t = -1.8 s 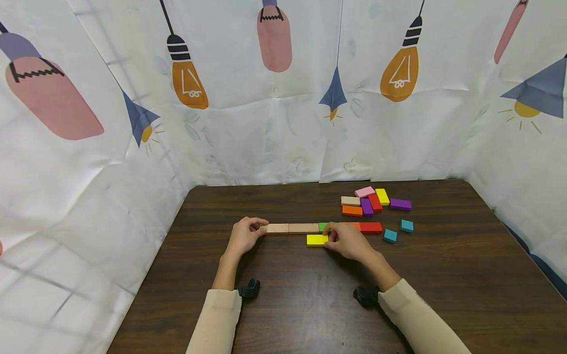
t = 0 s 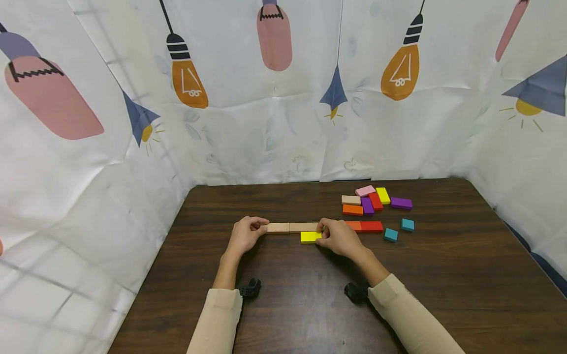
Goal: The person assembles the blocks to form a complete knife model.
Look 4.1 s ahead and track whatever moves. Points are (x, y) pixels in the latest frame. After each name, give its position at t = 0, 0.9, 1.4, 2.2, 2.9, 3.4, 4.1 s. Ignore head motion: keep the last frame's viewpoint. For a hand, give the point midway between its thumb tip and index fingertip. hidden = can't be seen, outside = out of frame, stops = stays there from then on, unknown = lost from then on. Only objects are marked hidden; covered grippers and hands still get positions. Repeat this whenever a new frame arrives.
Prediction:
right hand: (309, 240) (308, 240) (309, 240) (343, 212) (358, 212) (352, 213) (350, 218)

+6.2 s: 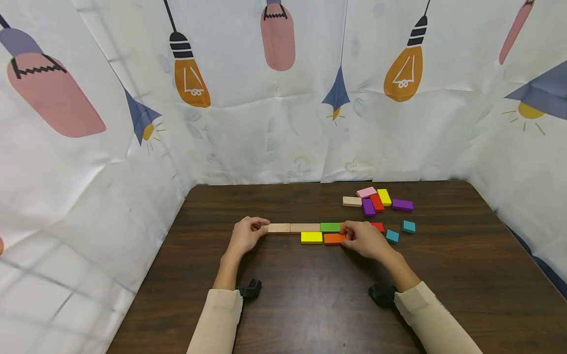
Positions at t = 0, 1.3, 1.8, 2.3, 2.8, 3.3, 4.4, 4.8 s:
right hand: (335, 241) (331, 240) (331, 240) (331, 240) (331, 240) (332, 239) (335, 236) (358, 216)

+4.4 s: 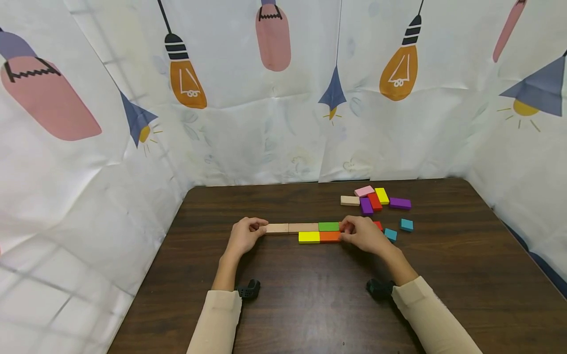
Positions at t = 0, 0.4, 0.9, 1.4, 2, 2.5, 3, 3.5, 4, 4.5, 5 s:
right hand: (334, 235) (356, 215) (363, 210) (362, 212) (364, 213) (379, 201) (399, 205) (398, 203) (400, 203) (405, 200) (390, 213)

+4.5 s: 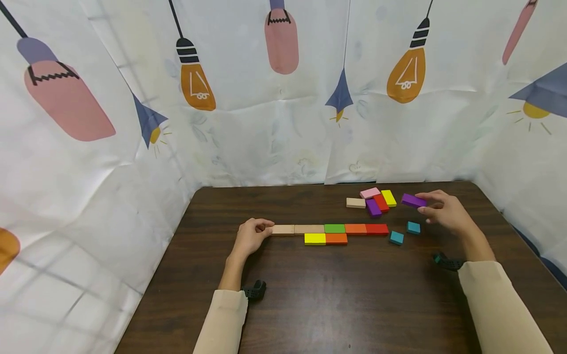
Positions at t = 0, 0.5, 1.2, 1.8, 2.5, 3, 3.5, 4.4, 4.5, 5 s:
purple rectangular block: (414, 201) (400, 212) (373, 231) (366, 240) (365, 243) (363, 242) (361, 242) (359, 238) stops
right hand: (412, 203) (397, 215) (371, 235) (363, 244) (363, 246) (362, 246) (360, 245) (357, 241) stops

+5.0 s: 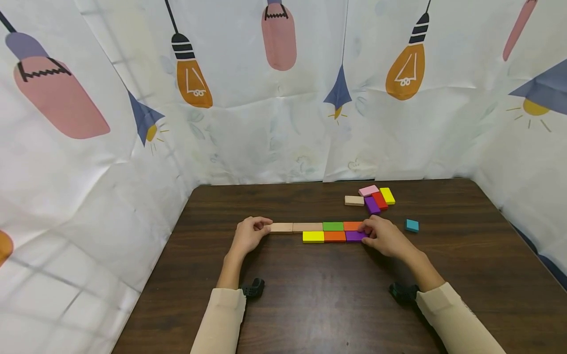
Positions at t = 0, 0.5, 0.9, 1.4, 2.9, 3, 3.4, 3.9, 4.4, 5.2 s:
yellow rectangular block: (387, 196) (387, 196) (387, 196) (387, 196) (386, 194) (386, 194) (389, 196) (393, 199) (396, 201) (377, 223)
right hand: (354, 239) (355, 239) (354, 239) (358, 232) (381, 194) (381, 194) (387, 199) (391, 203) (394, 204) (376, 227)

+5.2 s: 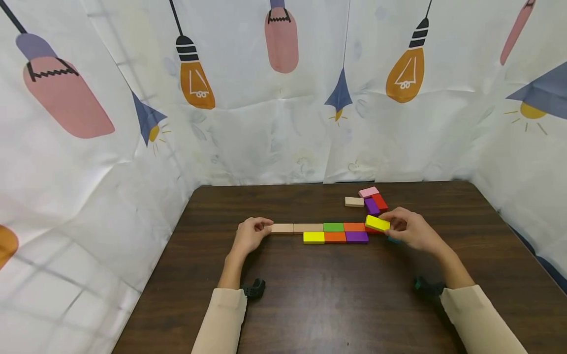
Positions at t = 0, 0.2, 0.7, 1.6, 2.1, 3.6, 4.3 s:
yellow rectangular block: (377, 224) (366, 233) (343, 250) (320, 254) (319, 253) (315, 247) (315, 247)
right hand: (377, 228) (365, 237) (341, 253) (317, 258) (315, 257) (310, 252) (310, 251)

